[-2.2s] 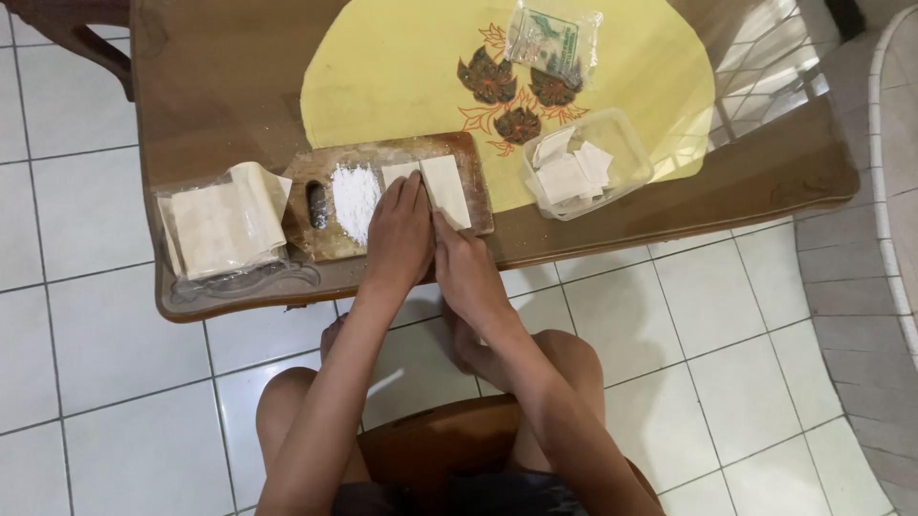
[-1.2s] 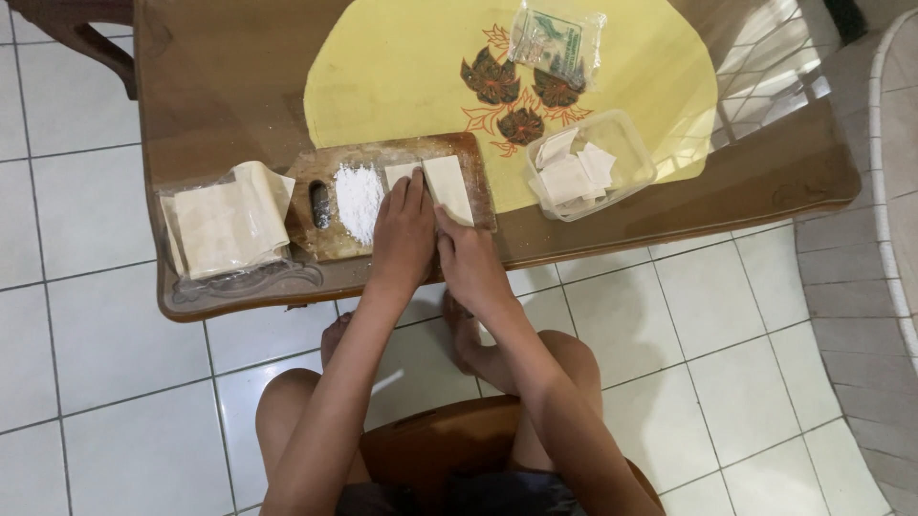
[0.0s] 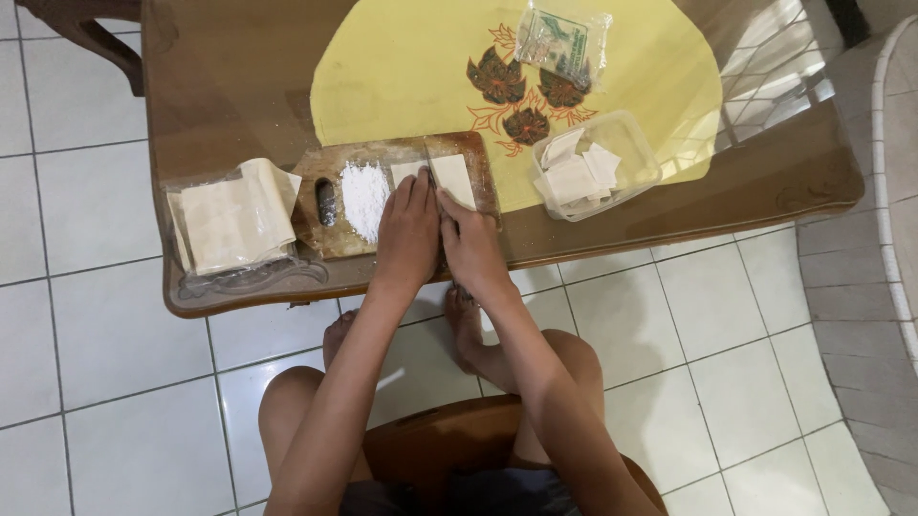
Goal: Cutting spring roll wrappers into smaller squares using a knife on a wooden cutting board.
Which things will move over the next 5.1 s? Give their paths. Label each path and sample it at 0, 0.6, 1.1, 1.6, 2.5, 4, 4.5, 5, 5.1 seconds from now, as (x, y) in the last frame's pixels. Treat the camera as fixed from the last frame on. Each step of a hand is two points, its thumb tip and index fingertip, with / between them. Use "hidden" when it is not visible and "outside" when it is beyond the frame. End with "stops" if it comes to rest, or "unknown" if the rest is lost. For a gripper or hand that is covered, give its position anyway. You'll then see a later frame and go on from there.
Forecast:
black-handled knife: (439, 212) (445, 234) (447, 234) (442, 221) (445, 235) (443, 234) (449, 246) (455, 265) (454, 263)
right hand: (447, 215)/(436, 188) (453, 247)/(446, 221) (456, 244)/(448, 219) (452, 229)/(444, 204) (453, 250)/(447, 223) (452, 243)/(447, 215) (462, 268)/(452, 239) (468, 285)/(457, 258) (468, 284)/(456, 256)

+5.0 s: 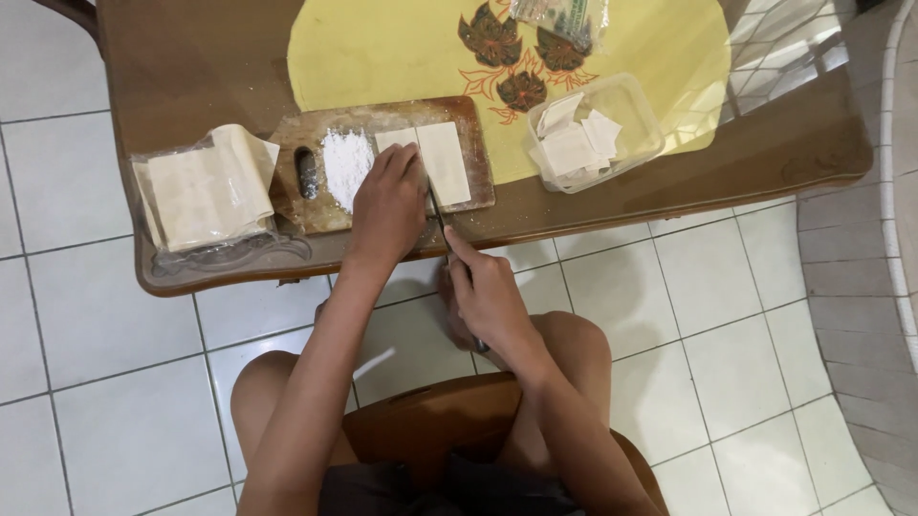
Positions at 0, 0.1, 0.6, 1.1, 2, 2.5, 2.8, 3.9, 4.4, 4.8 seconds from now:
black-handled knife: (446, 241) (445, 239) (443, 234) (442, 229) (444, 238) (448, 247) (442, 232) (483, 235) stops
left hand: (422, 189)/(419, 162) (422, 189)/(419, 162) (422, 190)/(420, 159) (422, 189)/(418, 157) (420, 187)/(417, 165) (422, 189)/(418, 168) (421, 189)/(416, 167) (407, 172)/(393, 125) (406, 163)/(397, 134) (408, 172)/(406, 142)
right hand: (459, 262)/(448, 234) (459, 260)/(447, 232) (455, 257)/(446, 224) (452, 250)/(444, 218) (455, 271)/(448, 237) (465, 283)/(453, 252) (451, 266)/(444, 230) (486, 249)/(481, 224) stops

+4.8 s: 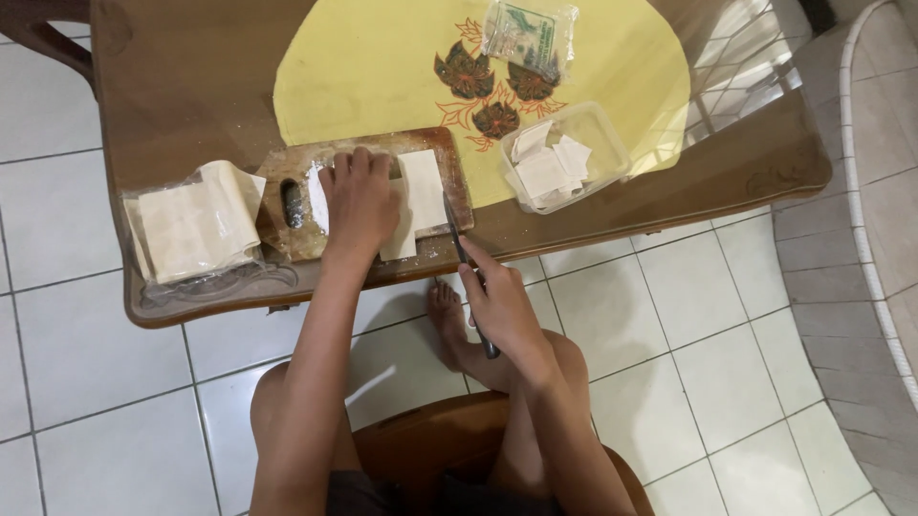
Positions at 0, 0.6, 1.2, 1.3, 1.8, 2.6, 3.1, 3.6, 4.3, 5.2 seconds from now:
black-handled knife: (462, 252) (461, 253) (471, 251) (468, 252) (478, 254) (483, 257) (471, 258) (447, 257) (422, 252) (421, 251)
cut spring roll wrapper pieces: (409, 201) (403, 157) (426, 183) (428, 186) (426, 190) (431, 214) stops
left hand: (390, 199)/(388, 171) (390, 151)/(399, 155) (430, 208)/(433, 200) (419, 194)/(426, 180) (410, 175)/(417, 155) (416, 209)/(401, 196) (414, 233)/(412, 206) (412, 233)/(412, 208) (406, 240)/(419, 228) (409, 235)/(417, 231)
right hand: (466, 268)/(459, 243) (464, 269)/(455, 243) (475, 261)/(468, 239) (473, 262)/(466, 240) (482, 261)/(474, 238) (477, 261)/(482, 238) (469, 272)/(471, 245) (434, 276)/(439, 234) (420, 277)/(422, 242) (423, 267)/(425, 237)

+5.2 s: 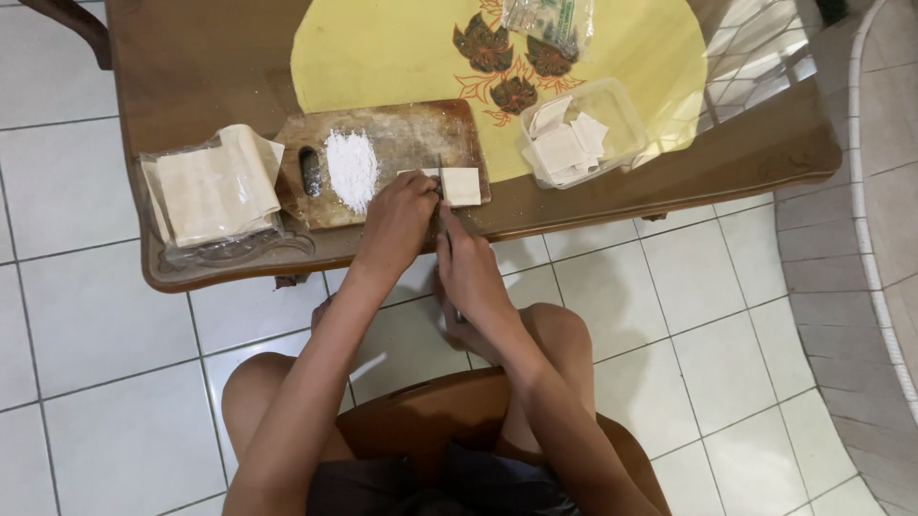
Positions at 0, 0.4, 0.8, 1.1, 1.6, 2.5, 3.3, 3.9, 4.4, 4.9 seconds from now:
black-handled knife: (440, 222) (442, 223) (441, 211) (449, 239) (510, 243) (502, 248) (447, 238) (467, 234) (507, 223) (496, 227)
cut spring roll wrapper pieces: (448, 188) (448, 188) (448, 188) (448, 187) (449, 185) (454, 175) (440, 182) (442, 167) (467, 177) (469, 184)
left hand: (425, 209)/(433, 205) (428, 205)/(433, 202) (430, 200)/(435, 200) (422, 202)/(435, 202) (431, 205)/(420, 159) (411, 175)/(424, 169) (405, 166)/(408, 152) (400, 146)/(405, 126) (462, 210)/(442, 170) (447, 217)/(442, 170)
right hand: (443, 238)/(444, 208) (444, 240)/(443, 210) (445, 231)/(444, 199) (449, 269)/(448, 235) (510, 254)/(514, 220) (498, 255)/(497, 227) (438, 238)/(435, 201) (457, 241)/(454, 202) (507, 223)/(510, 191) (495, 228)/(496, 196)

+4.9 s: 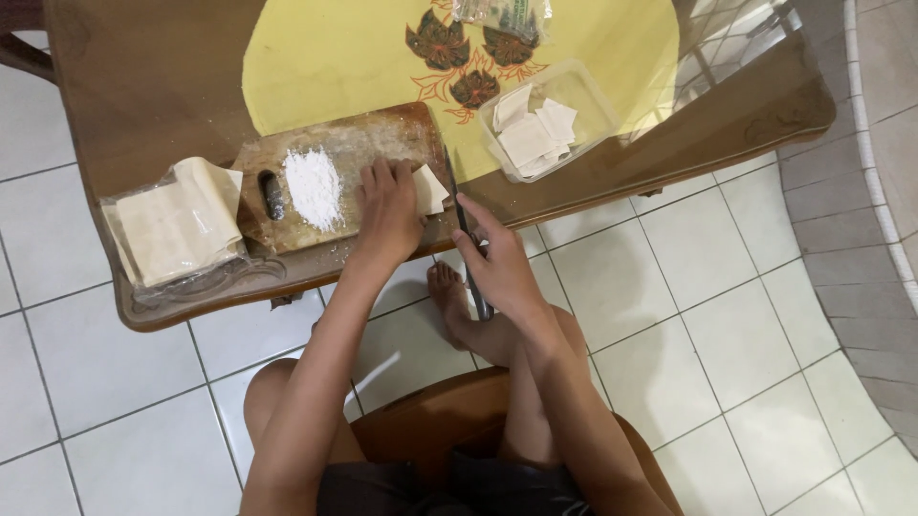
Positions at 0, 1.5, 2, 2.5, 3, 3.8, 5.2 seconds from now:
black-handled knife: (465, 229) (456, 246) (424, 223) (374, 216) (378, 211) (391, 201) (398, 194)
cut spring roll wrapper pieces: (426, 191) (543, 97) (534, 137) stops
whole spring roll wrapper sheet: (178, 221) (178, 221) (178, 221) (178, 221) (178, 221) (205, 202) (169, 155)
left hand: (420, 223)/(408, 176) (524, 100)/(496, 61) (279, 178)/(264, 153) (229, 254)/(204, 232) (235, 229)/(243, 220) (204, 243)/(215, 217) (164, 188)/(158, 182)
right hand: (463, 230)/(462, 197) (443, 234)/(429, 223) (424, 224)/(419, 189) (371, 217)/(364, 180) (373, 211)/(366, 174) (384, 205)/(376, 167) (392, 197)/(385, 157)

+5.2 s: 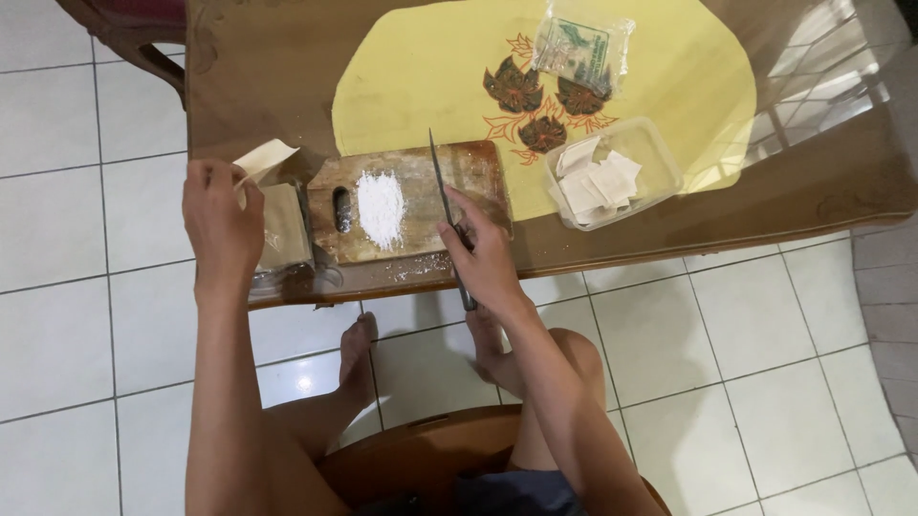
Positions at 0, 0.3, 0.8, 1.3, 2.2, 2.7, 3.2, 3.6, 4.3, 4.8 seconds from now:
black-handled knife: (450, 222) (454, 219) (501, 218) (543, 204) (502, 164) (536, 159) (479, 197) (440, 230) (441, 220) (449, 211)
whole spring roll wrapper sheet: (258, 163) (269, 158) (439, 217) (468, 206) (445, 216) (425, 203) (410, 192) stops
left hand: (246, 188)/(242, 183) (228, 172)/(226, 170) (399, 211)/(403, 206) (417, 188)/(439, 185) (454, 212)/(469, 200) (413, 211)/(428, 180) (406, 175)/(430, 162) (394, 183)/(420, 165) (406, 202)/(420, 179) (407, 206)/(418, 177)
right hand: (445, 224)/(444, 186) (445, 219)/(448, 181) (491, 205)/(514, 175) (509, 208)/(570, 152) (473, 193)/(525, 109) (510, 179)/(519, 142) (491, 207)/(472, 174) (443, 222)/(454, 165) (436, 217)/(458, 166) (447, 211)/(471, 160)

